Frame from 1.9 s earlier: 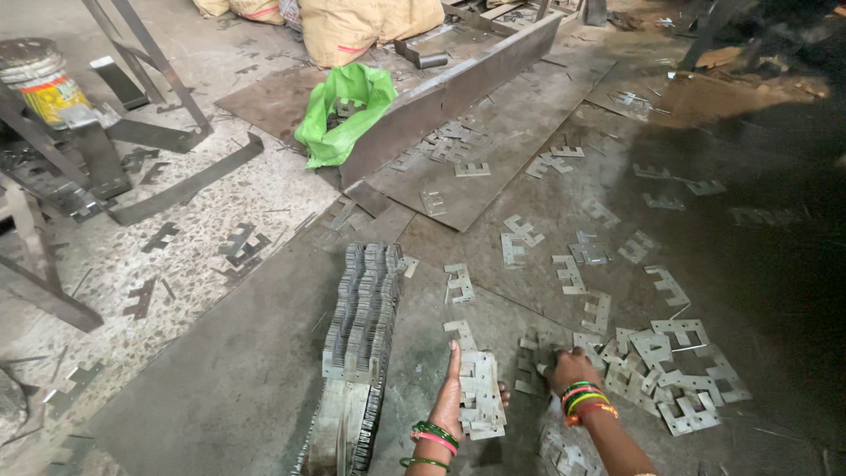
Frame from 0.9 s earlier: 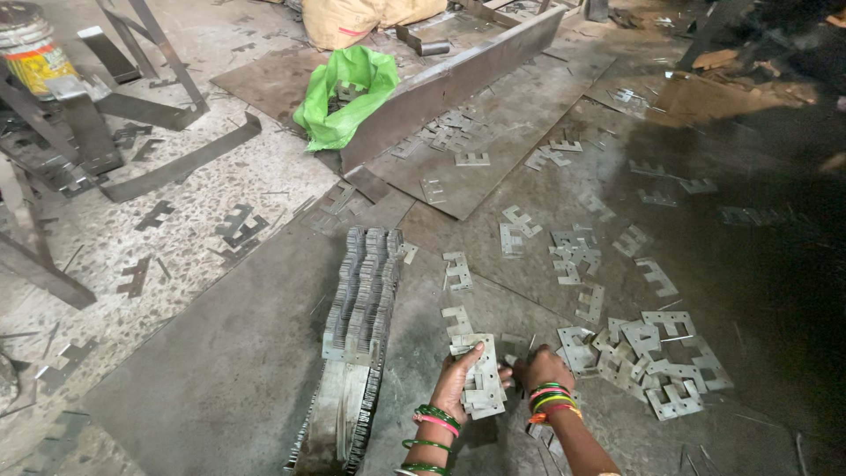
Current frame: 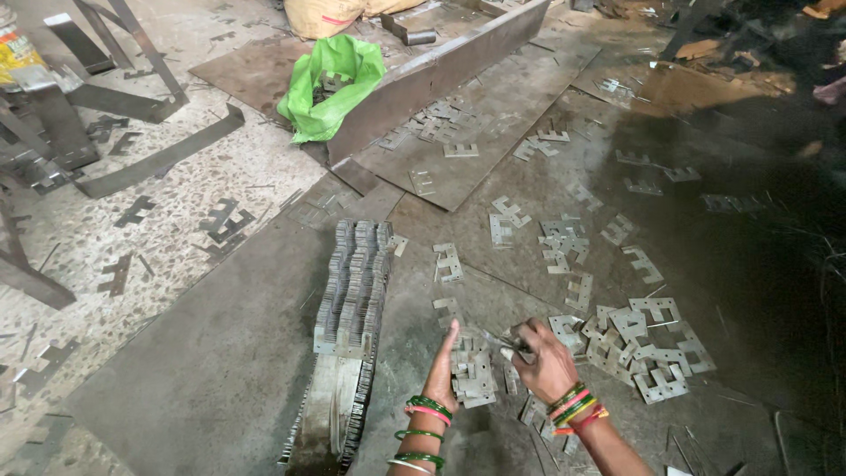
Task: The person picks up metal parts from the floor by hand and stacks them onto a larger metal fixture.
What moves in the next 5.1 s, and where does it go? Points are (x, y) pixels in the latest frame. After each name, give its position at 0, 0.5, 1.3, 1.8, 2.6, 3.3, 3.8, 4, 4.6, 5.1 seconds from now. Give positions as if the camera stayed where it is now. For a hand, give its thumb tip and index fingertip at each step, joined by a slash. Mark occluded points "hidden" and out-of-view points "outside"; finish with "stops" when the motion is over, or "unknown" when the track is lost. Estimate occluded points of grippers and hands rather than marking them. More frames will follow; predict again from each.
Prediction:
bunch of E-shaped metal plates: (473, 369) (472, 370) (477, 368) (475, 363) (477, 366) (468, 364) (476, 356) (481, 362) stops
left hand: (456, 325)/(470, 330) (451, 324)/(476, 341) (463, 329)/(479, 340) (475, 331)/(478, 333) (478, 338)/(485, 340) (466, 343)/(476, 340) (485, 350)/(497, 348) (477, 343)/(491, 344) (486, 344)/(500, 349) (475, 332)/(491, 339)
right hand: (520, 358)/(526, 336) (556, 376)/(550, 352) (542, 389)/(558, 379) (567, 347)/(570, 344) (548, 369)/(575, 356) (657, 353)/(670, 334) (676, 339)/(680, 323) (654, 353)/(642, 324) (539, 351)/(556, 336) (525, 360)/(552, 342)

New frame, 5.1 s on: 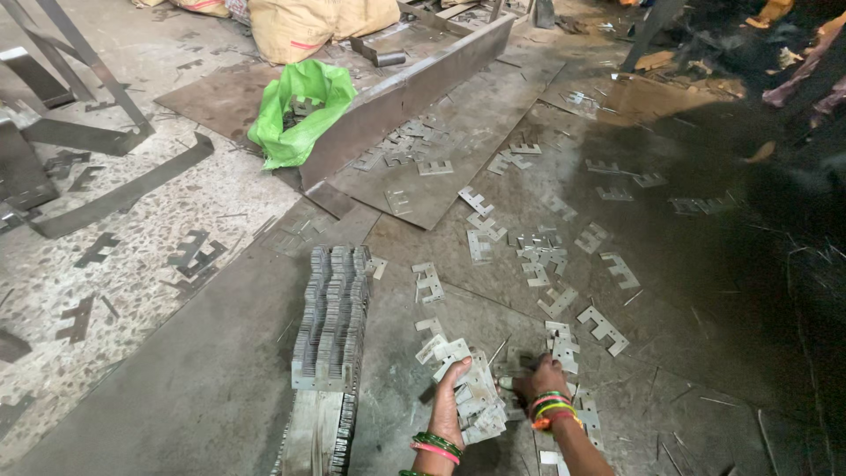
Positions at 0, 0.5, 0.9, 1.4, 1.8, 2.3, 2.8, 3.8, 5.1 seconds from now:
left hand: (464, 360)/(481, 365) (461, 362)/(470, 361) (447, 366)/(458, 358) (462, 370)/(472, 367) (459, 367)/(476, 366) (452, 360)/(465, 358) (452, 360)/(469, 362) (470, 371)/(482, 370) (483, 384)/(488, 379)
right hand: (518, 381)/(543, 360) (523, 373)/(538, 358) (544, 357)/(563, 350) (569, 356)/(569, 345) (520, 382)/(508, 363) (534, 351)/(533, 340) (532, 349)/(553, 339) (627, 423)/(649, 418) (559, 417)/(573, 400)

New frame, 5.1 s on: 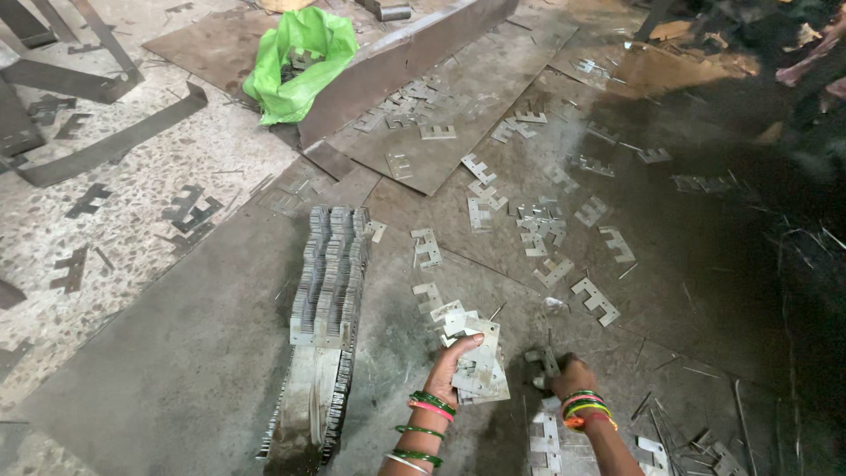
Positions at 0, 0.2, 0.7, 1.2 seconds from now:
right hand: (546, 377)/(560, 363) (553, 363)/(554, 342) (541, 447)/(571, 422) (515, 367)/(515, 347)

